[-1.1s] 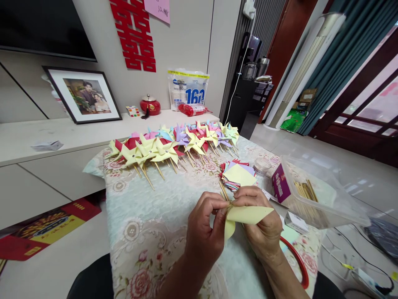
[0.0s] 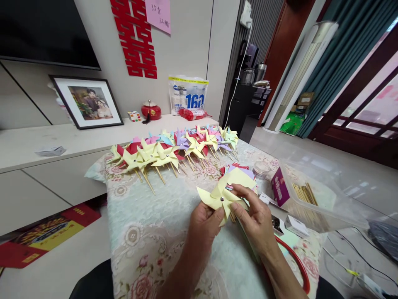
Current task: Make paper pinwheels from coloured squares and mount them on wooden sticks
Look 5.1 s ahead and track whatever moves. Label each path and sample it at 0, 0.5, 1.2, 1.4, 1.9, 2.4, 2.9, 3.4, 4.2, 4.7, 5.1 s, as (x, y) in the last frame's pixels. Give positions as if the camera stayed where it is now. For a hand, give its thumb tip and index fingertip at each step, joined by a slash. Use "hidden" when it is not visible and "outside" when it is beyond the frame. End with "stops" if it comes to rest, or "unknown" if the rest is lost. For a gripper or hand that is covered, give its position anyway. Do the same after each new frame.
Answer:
yellow paper pinwheel on a wooden stick: (221, 199) (218, 200) (218, 197) (228, 199) (223, 200) (197, 187) (203, 167) (183, 151) (181, 156) stops
left hand: (230, 206)/(226, 198) (223, 217)/(222, 205) (221, 208)/(223, 200) (220, 208)/(224, 202) (220, 209)/(224, 200) (208, 196)/(205, 187) (199, 200)/(199, 192) (200, 208)/(197, 196) (200, 209)/(197, 197) (202, 206)/(199, 196) (206, 206)/(203, 197)
right hand: (233, 202)/(232, 188) (233, 202)/(223, 193) (237, 200)/(233, 189) (234, 202)/(233, 197) (237, 199)/(235, 198) (206, 226)/(213, 232) (208, 200)/(213, 207) (192, 177)/(195, 180) (194, 178)/(194, 180) (229, 194)/(224, 190) (255, 194)/(247, 187)

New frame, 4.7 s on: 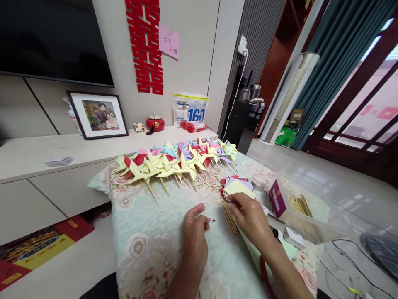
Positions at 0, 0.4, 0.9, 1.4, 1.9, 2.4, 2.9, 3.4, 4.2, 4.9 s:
yellow paper square: (239, 189) (239, 189) (238, 189) (238, 190) (237, 195) (239, 204) (229, 210) (232, 212) (211, 247) (204, 263)
left hand: (206, 217)/(203, 207) (210, 217)/(207, 208) (212, 218)/(209, 209) (215, 219)/(212, 210) (217, 219)/(215, 210) (219, 218)/(216, 204) (222, 213)/(217, 205) (225, 216)/(223, 209) (198, 247)/(197, 230) (190, 277)/(206, 264)
right hand: (231, 205)/(227, 202) (254, 205)/(247, 198) (246, 209)/(242, 198) (246, 202)/(242, 201) (251, 198)/(246, 195) (250, 199)/(245, 197) (244, 203)/(240, 196) (233, 211)/(239, 185) (221, 233)/(213, 215) (216, 247)/(199, 235)

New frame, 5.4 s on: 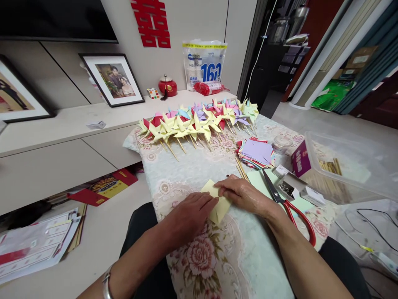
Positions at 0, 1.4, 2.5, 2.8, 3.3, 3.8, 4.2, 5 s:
yellow paper square: (216, 202) (210, 190) (213, 190) (212, 190) (212, 191) (211, 192) (212, 195) (208, 190)
left hand: (205, 213)/(219, 202) (200, 194)/(202, 185) (209, 199)/(214, 195) (213, 214)/(217, 198) (220, 225)/(214, 201) (207, 227)/(204, 206) (205, 227)/(206, 206) (211, 194)/(211, 198)
right hand: (224, 191)/(214, 192) (220, 191)/(215, 189) (223, 192)/(217, 186) (223, 193)/(218, 184) (223, 196)/(217, 177) (227, 195)/(218, 182) (224, 201)/(216, 188) (221, 199)/(219, 191)

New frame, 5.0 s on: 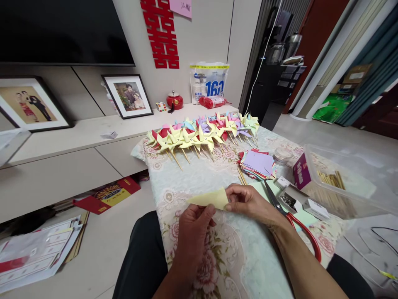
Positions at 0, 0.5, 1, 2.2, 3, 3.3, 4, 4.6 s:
yellow paper square: (211, 199) (217, 205) (216, 209) (214, 208) (214, 209) stops
left hand: (214, 203)/(214, 208) (204, 209)/(213, 204) (210, 219)/(212, 220) (209, 217)/(212, 211) (209, 224)/(214, 212) (209, 224)/(213, 216) (209, 224)/(214, 216) (213, 232)/(218, 221)
right hand: (224, 209)/(222, 201) (223, 206)/(222, 200) (225, 219)/(222, 213) (220, 208)/(212, 202) (219, 209)/(215, 208) (219, 209)/(214, 209) (219, 210)/(208, 206) (219, 210)/(209, 207)

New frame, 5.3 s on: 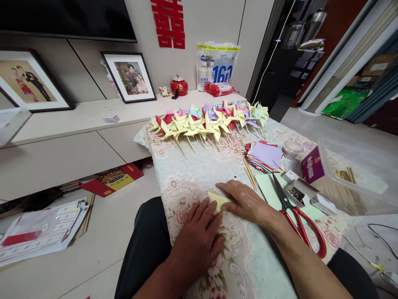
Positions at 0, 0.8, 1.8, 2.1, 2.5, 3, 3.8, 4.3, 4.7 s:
yellow paper square: (218, 200) (218, 200) (220, 202) (223, 202) (221, 202) (238, 168) (240, 166) (241, 167) (241, 170)
left hand: (220, 233)/(224, 215) (219, 237)/(227, 218) (220, 235)/(226, 215) (220, 235)/(226, 215) (218, 232)/(226, 216) (235, 176)/(228, 173) (235, 169)/(233, 175) (237, 169)/(233, 175) (240, 172)/(235, 175)
right hand: (222, 206)/(216, 187) (225, 206)/(218, 186) (237, 201)/(222, 187) (234, 191)/(225, 187) (230, 207)/(225, 199) (243, 176)/(240, 173) (242, 175)/(252, 183) (244, 171)/(243, 171) (244, 173)/(243, 173)

